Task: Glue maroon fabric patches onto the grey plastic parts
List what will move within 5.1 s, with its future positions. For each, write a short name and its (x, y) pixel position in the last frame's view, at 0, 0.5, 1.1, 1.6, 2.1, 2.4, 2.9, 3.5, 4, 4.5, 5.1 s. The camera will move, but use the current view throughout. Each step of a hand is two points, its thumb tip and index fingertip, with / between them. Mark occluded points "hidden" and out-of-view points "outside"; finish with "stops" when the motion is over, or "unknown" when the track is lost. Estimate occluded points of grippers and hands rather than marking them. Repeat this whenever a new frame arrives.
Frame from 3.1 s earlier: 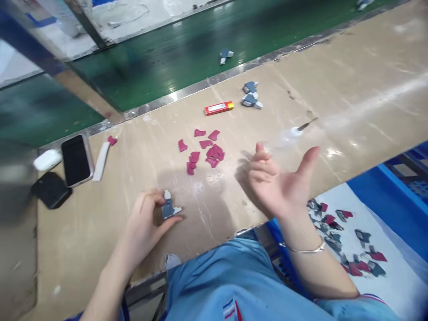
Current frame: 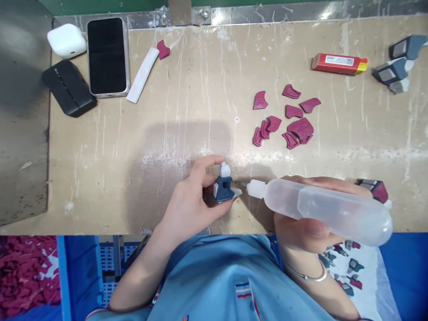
grey plastic part: (225, 186) (222, 189) (221, 190) (224, 186) (222, 184) (221, 183) (226, 186) (230, 189) (231, 185) (245, 189) (253, 190)
clear glue bottle with needle tip: (324, 209) (361, 148) (384, 139) stops
maroon fabric patch: hidden hidden (267, 125) (243, 187) (227, 186) (226, 185) (225, 193) (225, 192) (227, 187) (242, 199) hidden
left hand: (229, 197)/(225, 162) (226, 196)/(219, 165) (226, 196)/(218, 166) (229, 195)/(223, 162) (226, 196)/(223, 162) (224, 194)/(221, 163) (234, 207)/(223, 165) (238, 201)/(227, 164) (233, 195)/(233, 159) (241, 200)/(243, 180) (252, 200)/(251, 193)
right hand: (299, 220)/(298, 173) (360, 145)/(353, 142) (280, 127)/(267, 129) (258, 187)/(239, 181) (245, 203)/(230, 188) (234, 199)/(218, 192) (239, 206)/(224, 194) (238, 207)/(237, 202) (237, 204)/(237, 200) (246, 197)/(247, 182) (261, 201)/(242, 187)

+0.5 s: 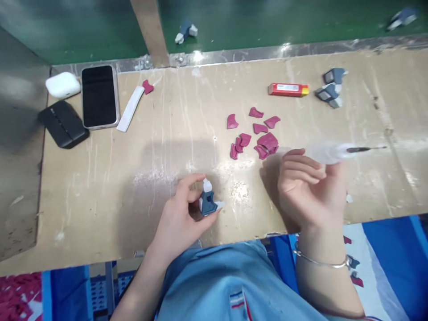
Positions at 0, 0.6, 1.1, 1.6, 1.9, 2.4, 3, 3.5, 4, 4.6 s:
grey plastic part: (209, 202) (208, 203) (211, 198) (209, 197) (206, 197) (207, 199) (210, 202) (212, 198) (222, 200) (227, 201)
clear glue bottle with needle tip: (314, 155) (328, 147) stops
maroon fabric patch: hidden (241, 141) (222, 199) (209, 199) (209, 198) (206, 206) (207, 205) (209, 200) (221, 210) hidden
left hand: (214, 208)/(204, 180) (213, 208)/(204, 181) (216, 207)/(208, 176) (213, 208)/(207, 177) (211, 207)/(205, 178) (216, 218)/(203, 182) (218, 212)/(206, 180) (215, 207)/(212, 175) (222, 210)/(220, 193) (227, 209)/(226, 204)
right hand: (314, 152)/(308, 151) (252, 142)/(242, 145) (236, 197)/(216, 195) (228, 212)/(208, 202) (218, 210)/(203, 206) (222, 216)/(203, 208) (219, 217)/(216, 213) (218, 214)/(217, 211) (223, 207)/(222, 194) (230, 210)/(220, 199)

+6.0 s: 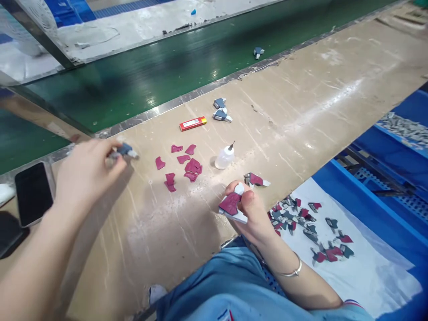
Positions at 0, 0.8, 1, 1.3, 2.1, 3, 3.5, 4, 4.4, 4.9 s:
grey plastic part: (233, 204) (156, 260) (157, 258) (160, 252) (161, 277) (156, 273) (156, 275) (156, 277) (156, 280) (155, 281)
grey plastic part: (124, 151) (128, 242) stops
maroon fabric patch: (230, 203) (187, 238) (173, 249) (156, 262) hidden (149, 268) (150, 268) (149, 270) (149, 272) (149, 274)
left hand: (124, 153)/(122, 150) (165, 261)/(161, 247) (167, 257)/(162, 249) (184, 278)/(157, 237) (180, 279)/(159, 273) (172, 283)/(141, 267) (172, 283)/(136, 276) (172, 294)/(129, 279) (173, 307)/(129, 289) (175, 303)/(131, 285)
right hand: (249, 189)/(228, 198) (167, 264)/(160, 244) (164, 262)/(159, 251) (165, 248)/(170, 242) (162, 293)/(164, 272) (162, 300)/(155, 269) (162, 304)/(156, 270) (162, 303)/(162, 273) (160, 302)/(163, 274) (159, 300)/(161, 276)

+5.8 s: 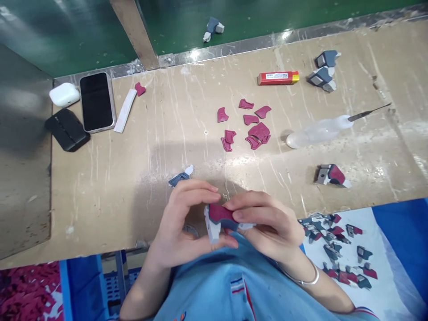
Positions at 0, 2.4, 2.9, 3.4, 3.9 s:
grey plastic part: (225, 220) (334, 167) (364, 175) stops
grey plastic part: (181, 177) (181, 177) (181, 177) (192, 186) (198, 186)
clear glue bottle with needle tip: (318, 132) (318, 132) (318, 132) (296, 151) (262, 182)
maroon fabric patch: (221, 213) (344, 166) (376, 172) stops
right hand: (237, 221)/(228, 221) (330, 163)/(326, 164) (377, 140)/(296, 144) (319, 134)/(291, 144) (246, 187)/(250, 173)

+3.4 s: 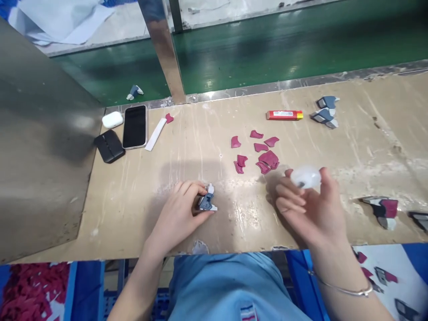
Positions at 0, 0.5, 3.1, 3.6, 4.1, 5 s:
clear glue bottle with needle tip: (305, 179) (273, 204) hidden (268, 211) (340, 175) (338, 176)
left hand: (208, 208)/(206, 199) (222, 213)/(210, 181) (219, 213)/(216, 183) (218, 214)/(216, 183) (213, 211)/(210, 185) (211, 212)/(211, 186)
right hand: (324, 166)/(300, 172) (258, 207)/(262, 195) unknown

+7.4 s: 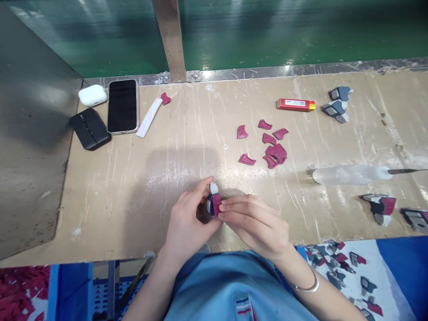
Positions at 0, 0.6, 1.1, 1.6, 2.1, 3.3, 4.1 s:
grey plastic part: (213, 202) (216, 199) (218, 203) (218, 202) (219, 201) (231, 204) (230, 203)
left hand: (211, 210)/(213, 180) (222, 212)/(214, 174) (226, 215)/(218, 177) (227, 211)/(219, 175) (226, 210)/(218, 177) (235, 213)/(230, 197) (225, 210)/(229, 190)
right hand: (224, 217)/(216, 218) (225, 214)/(223, 211) (224, 219)/(233, 210) (224, 216)/(228, 218) (226, 214)/(229, 214) (232, 205)/(229, 200) (229, 207)/(223, 197)

